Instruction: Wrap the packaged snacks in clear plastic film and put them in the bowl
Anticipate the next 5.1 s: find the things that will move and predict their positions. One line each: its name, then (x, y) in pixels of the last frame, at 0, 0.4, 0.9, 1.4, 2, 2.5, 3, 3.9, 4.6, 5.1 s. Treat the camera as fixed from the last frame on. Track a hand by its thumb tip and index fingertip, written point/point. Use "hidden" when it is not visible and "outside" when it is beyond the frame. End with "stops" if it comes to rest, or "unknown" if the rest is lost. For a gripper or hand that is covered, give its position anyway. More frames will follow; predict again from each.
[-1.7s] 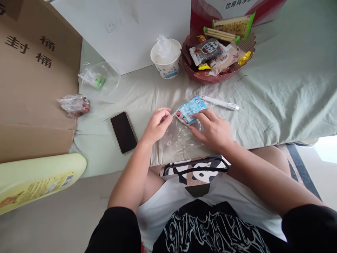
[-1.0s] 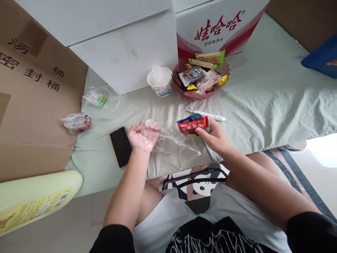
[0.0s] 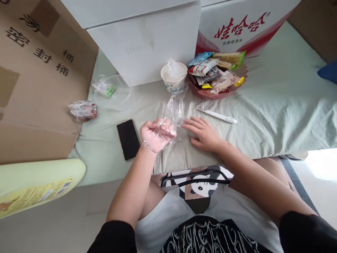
blue snack packet: (200, 58) (200, 58) (201, 63) (241, 45) (235, 89) stops
clear plastic film sheet: (170, 121) (174, 125) (170, 124) (168, 124) (171, 130) (181, 144) (181, 120) (184, 131) (187, 122) (186, 129)
left hand: (157, 119)/(153, 130) (161, 118)/(156, 129) (156, 120)/(151, 128) (156, 119)/(151, 129) (156, 118)/(156, 137) (157, 126)/(159, 147) (144, 114)/(143, 117) (165, 143)/(165, 148) (157, 121)/(156, 124) (159, 127)/(155, 119)
right hand: (193, 137)/(180, 128) (205, 102)/(199, 97) (195, 79)/(200, 72) (242, 41)/(242, 41) (211, 124)/(198, 114) (195, 130)/(196, 105) (215, 118)/(218, 118) (206, 146)/(204, 131) (220, 120)/(220, 115) (216, 124)/(217, 117)

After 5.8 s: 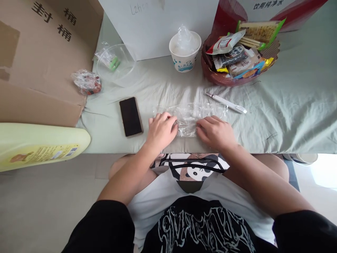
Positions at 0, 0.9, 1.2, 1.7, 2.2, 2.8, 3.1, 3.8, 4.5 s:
clear plastic film sheet: (188, 119) (193, 117) (190, 113) (190, 118) (191, 118) (191, 121) (188, 119) (192, 122) (169, 81)
left hand: (173, 125)/(176, 122) (192, 151)/(200, 143) (189, 134)/(194, 138) (184, 124)/(181, 115) (183, 136)/(188, 129) (179, 120)/(180, 107) (178, 112)/(177, 103) (197, 124)/(191, 122) (174, 83)/(161, 75)
right hand: (198, 127)/(197, 128) (224, 118)/(229, 114) (221, 122)/(218, 110) (203, 123)/(205, 108) (195, 137)/(192, 122) (204, 121)/(206, 112) (194, 128)/(193, 122) (193, 122)/(194, 119) (203, 117)/(196, 115)

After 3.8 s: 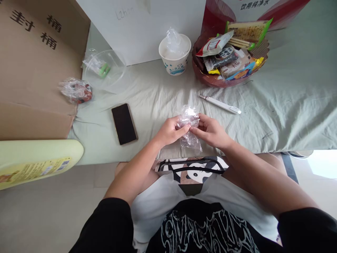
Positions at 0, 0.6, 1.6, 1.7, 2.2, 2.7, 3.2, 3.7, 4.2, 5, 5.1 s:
clear plastic film sheet: (189, 126) (161, 86) (176, 49) (177, 46) stops
clear plastic film sheet: (75, 91) (75, 91) hidden hidden (73, 94) (127, 102) (185, 111) (173, 116) (180, 115) (179, 106) (180, 105)
pair of small red-brown snack packets: (80, 93) (80, 93) hidden hidden (76, 96) (129, 106) (185, 117) (176, 121) (180, 120) (178, 108) (176, 109)
white utility knife: (221, 105) (221, 105) (221, 105) (221, 105) (221, 105) (221, 105) (221, 105) (221, 105) (221, 105) (197, 111) (193, 112)
left hand: (193, 128)/(188, 126) (167, 87)/(153, 80) unknown
right hand: (188, 127)/(190, 122) (199, 121)/(191, 118) (199, 118)/(190, 119) (200, 117)/(191, 118) (203, 122)/(201, 120) (200, 123)/(197, 122) (196, 125)/(196, 113) (185, 129)/(180, 124) (183, 132)/(177, 124) (202, 113)/(202, 125) (198, 117)/(200, 128)

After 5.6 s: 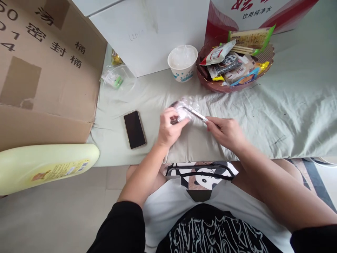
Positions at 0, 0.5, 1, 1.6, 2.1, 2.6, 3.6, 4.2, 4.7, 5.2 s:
clear plastic film sheet: (184, 110) (183, 117) (186, 122) (177, 132) (181, 134) (172, 138) (172, 124) (169, 130) (176, 126) (186, 130)
pair of small red-brown snack packets: (180, 112) (187, 121) (184, 124) (184, 125) (184, 125) (191, 123) (247, 52) (247, 55) stops
white utility knife: (201, 117) (224, 108) stops
left hand: (187, 122)/(187, 120) (182, 119)/(167, 106) (164, 111)/(153, 102) (148, 133)/(149, 145) (171, 133)/(170, 136) (166, 129)/(180, 122) (152, 121)/(151, 122) (149, 119)/(148, 119) (151, 123)/(142, 114) (176, 160)/(182, 146)
right hand: (210, 122)/(206, 129) (210, 124)/(207, 108) (220, 117)/(212, 108) (200, 141)/(196, 142) (184, 137)/(178, 126) (191, 132)/(189, 119) (244, 62)/(257, 40) (202, 134)/(202, 138) (212, 139)/(211, 130) (213, 134)/(216, 118)

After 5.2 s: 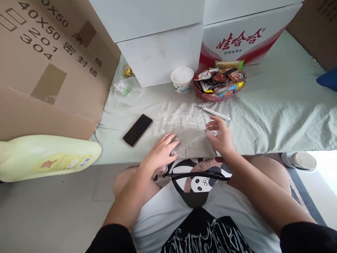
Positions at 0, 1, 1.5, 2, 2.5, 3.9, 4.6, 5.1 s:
clear plastic film sheet: (184, 129) (189, 125) (184, 120) (187, 121) (192, 126) (192, 117) (194, 129) (198, 115)
left hand: (175, 154)/(180, 143) (163, 123)/(162, 122) (174, 124)/(171, 117) (187, 132)/(189, 134) (189, 129)/(188, 132) (191, 138)/(192, 130) (184, 124)/(184, 122) (180, 117)/(181, 118)
right hand: (206, 131)/(208, 118) (218, 123)/(222, 111) (195, 136)/(192, 126) (215, 129)/(206, 117) (196, 131)/(196, 129) (200, 130)/(199, 125) (205, 123)/(206, 114) (199, 121)/(195, 125)

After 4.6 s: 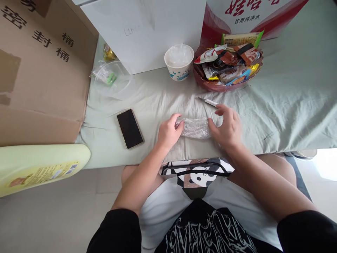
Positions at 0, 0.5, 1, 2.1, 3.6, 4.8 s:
blue snack packet: (241, 78) (241, 78) (241, 78) (241, 78) (241, 78) outside
red and white snack packet: (209, 55) (209, 55) (209, 55) (209, 55) (209, 55) (332, 38)
clear plastic film sheet: (195, 128) (200, 113) (192, 128) hidden (184, 49) outside
pair of small red-brown snack packets: (239, 56) (239, 56) (239, 56) (239, 56) (239, 56) outside
white paper cup with blue print: (179, 63) (179, 63) (179, 63) (179, 63) (181, 56) (327, 9)
red plastic bowl of snacks: (227, 69) (227, 69) (227, 69) (227, 69) (223, 71) outside
left hand: (182, 122)/(183, 119) (178, 117)/(179, 115) (195, 131)/(190, 127) unknown
right hand: (207, 121)/(209, 110) (201, 120)/(195, 124) (195, 130)/(200, 132) (198, 117)/(191, 119) (227, 92)/(232, 82) (323, 90)/outside

